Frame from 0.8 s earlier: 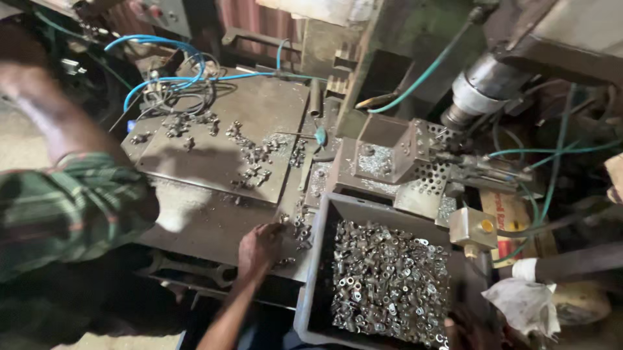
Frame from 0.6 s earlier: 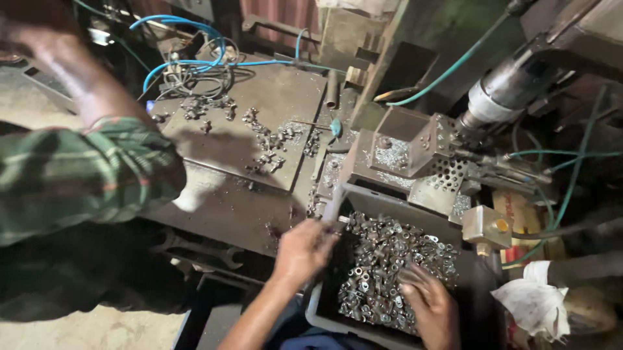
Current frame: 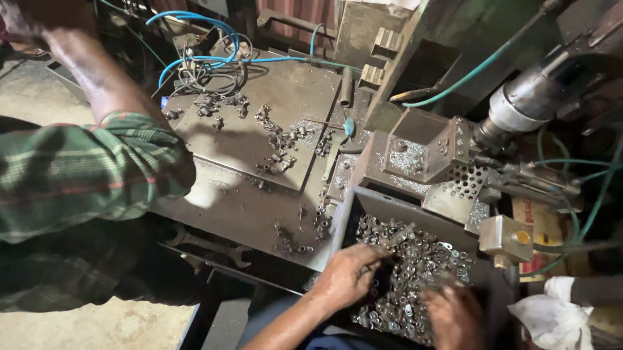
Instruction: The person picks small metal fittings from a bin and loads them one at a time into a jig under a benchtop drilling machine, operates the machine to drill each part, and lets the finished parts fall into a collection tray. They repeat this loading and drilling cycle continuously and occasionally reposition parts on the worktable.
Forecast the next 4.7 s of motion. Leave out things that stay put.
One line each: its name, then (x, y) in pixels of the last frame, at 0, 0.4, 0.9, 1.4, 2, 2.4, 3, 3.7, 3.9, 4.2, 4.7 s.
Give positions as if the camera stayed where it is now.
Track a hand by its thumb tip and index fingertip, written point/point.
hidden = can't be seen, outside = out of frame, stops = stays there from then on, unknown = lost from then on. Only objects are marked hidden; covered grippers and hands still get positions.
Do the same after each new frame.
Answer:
thin metal rod tool: hidden (360, 266) (360, 263) (356, 236) hidden hidden hidden (339, 280) (344, 281) (345, 283) (282, 259)
small metal fitting: hidden hidden hidden (513, 310) (496, 316) (494, 314) (496, 309) (453, 201) (456, 168) (460, 159) hidden
left hand: (369, 269)/(387, 253) (358, 270)/(374, 243) (358, 268)/(373, 246) (364, 241)/(376, 226) (437, 162)/(436, 160) (438, 161)/(438, 155) (453, 160)/(443, 163) (338, 282)/(353, 268) (342, 283)/(357, 267) (342, 285)/(360, 263) (294, 256)/(293, 245)
right hand: (441, 282)/(439, 270) (532, 307)/(536, 299) (524, 304)/(531, 298) (520, 323)/(529, 317) (494, 332)/(500, 325) (494, 332)/(499, 324) (494, 325)/(499, 318) (461, 213)/(462, 203) (461, 173)/(462, 171) (463, 160)/(462, 159) (516, 252)/(532, 241)

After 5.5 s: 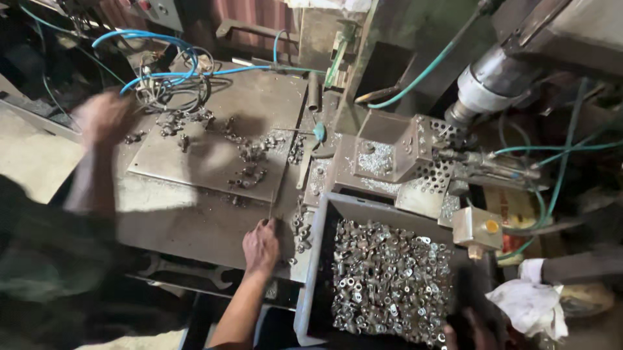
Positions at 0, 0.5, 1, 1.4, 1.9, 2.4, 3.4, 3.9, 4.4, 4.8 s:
thin metal rod tool: (270, 216) (271, 217) (278, 233) (356, 256) (347, 263) (345, 268) (205, 338) (204, 333) outside outside
small metal fitting: hidden hidden hidden (368, 272) (356, 272) (354, 269) (366, 265) (365, 261) (328, 273) (247, 299)
left hand: (277, 227)/(276, 223) (274, 243)/(276, 227) (283, 233)/(281, 222) (338, 303)/(346, 283) (330, 313)/(341, 289) (329, 317)/(347, 283) outside/(216, 345) outside/(215, 343) outside outside
right hand: (447, 316)/(466, 300) (444, 303)/(460, 284) (436, 290)/(447, 270) (375, 278)/(369, 259) (368, 280)/(358, 270) (361, 283)/(353, 276) (372, 265)/(365, 256) (372, 259)/(366, 251) (344, 280)/(339, 269) (258, 304)/(252, 295)

